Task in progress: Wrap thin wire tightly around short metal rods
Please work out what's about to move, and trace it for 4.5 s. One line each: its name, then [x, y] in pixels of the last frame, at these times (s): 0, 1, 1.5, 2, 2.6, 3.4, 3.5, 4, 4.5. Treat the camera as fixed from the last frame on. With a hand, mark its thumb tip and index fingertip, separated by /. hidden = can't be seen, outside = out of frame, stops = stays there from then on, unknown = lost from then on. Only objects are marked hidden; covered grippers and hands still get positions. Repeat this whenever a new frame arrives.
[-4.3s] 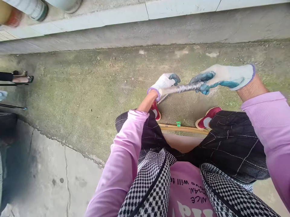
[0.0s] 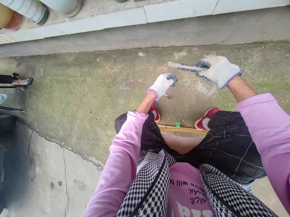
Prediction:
thick rod wrapped in silver wire: [188, 68] [188, 75] [181, 86] [188, 57] [191, 86] [188, 78] [186, 68] [187, 64] [187, 59]
left hand: [176, 83]/[177, 83] [178, 84]/[177, 84] [177, 82]/[176, 81] [180, 76]/[179, 76] [180, 85]/[178, 83] [178, 87]/[179, 85] [179, 84]/[179, 83] [175, 82]/[178, 83] [181, 81]/[181, 79]
right hand: [197, 74]/[193, 69] [192, 81]/[193, 77] [192, 91]/[188, 85] [192, 69]/[194, 61] [199, 87]/[197, 86] [196, 83]/[193, 81] [193, 77]/[189, 72] unknown

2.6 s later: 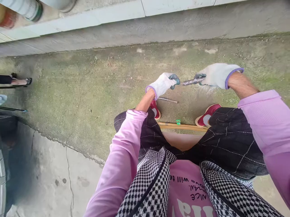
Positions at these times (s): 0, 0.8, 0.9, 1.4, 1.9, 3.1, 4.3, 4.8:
thick rod wrapped in silver wire: [191, 82] [188, 74] [187, 64] [187, 59] [187, 53] [183, 79] [189, 76] [181, 65]
left hand: [180, 81]/[178, 79] [179, 83]/[179, 82] [179, 80]/[180, 79] [175, 79]/[178, 80] [181, 77]/[181, 75] [169, 78]/[170, 79] [176, 84]/[180, 83] [179, 77]/[183, 75]
right hand: [200, 83]/[197, 83] [196, 79]/[193, 77] [194, 73]/[190, 68] unknown

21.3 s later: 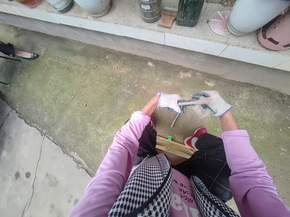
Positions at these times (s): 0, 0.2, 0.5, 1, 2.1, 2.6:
thick rod wrapped in silver wire: hidden [186, 83] [177, 84] hidden [183, 96] [193, 78]
right hand: [191, 99]/[194, 100] [188, 98]/[187, 100] [185, 103]/[184, 106] [192, 99]/[191, 100] [187, 104]/[187, 102] [192, 93]/[197, 92]

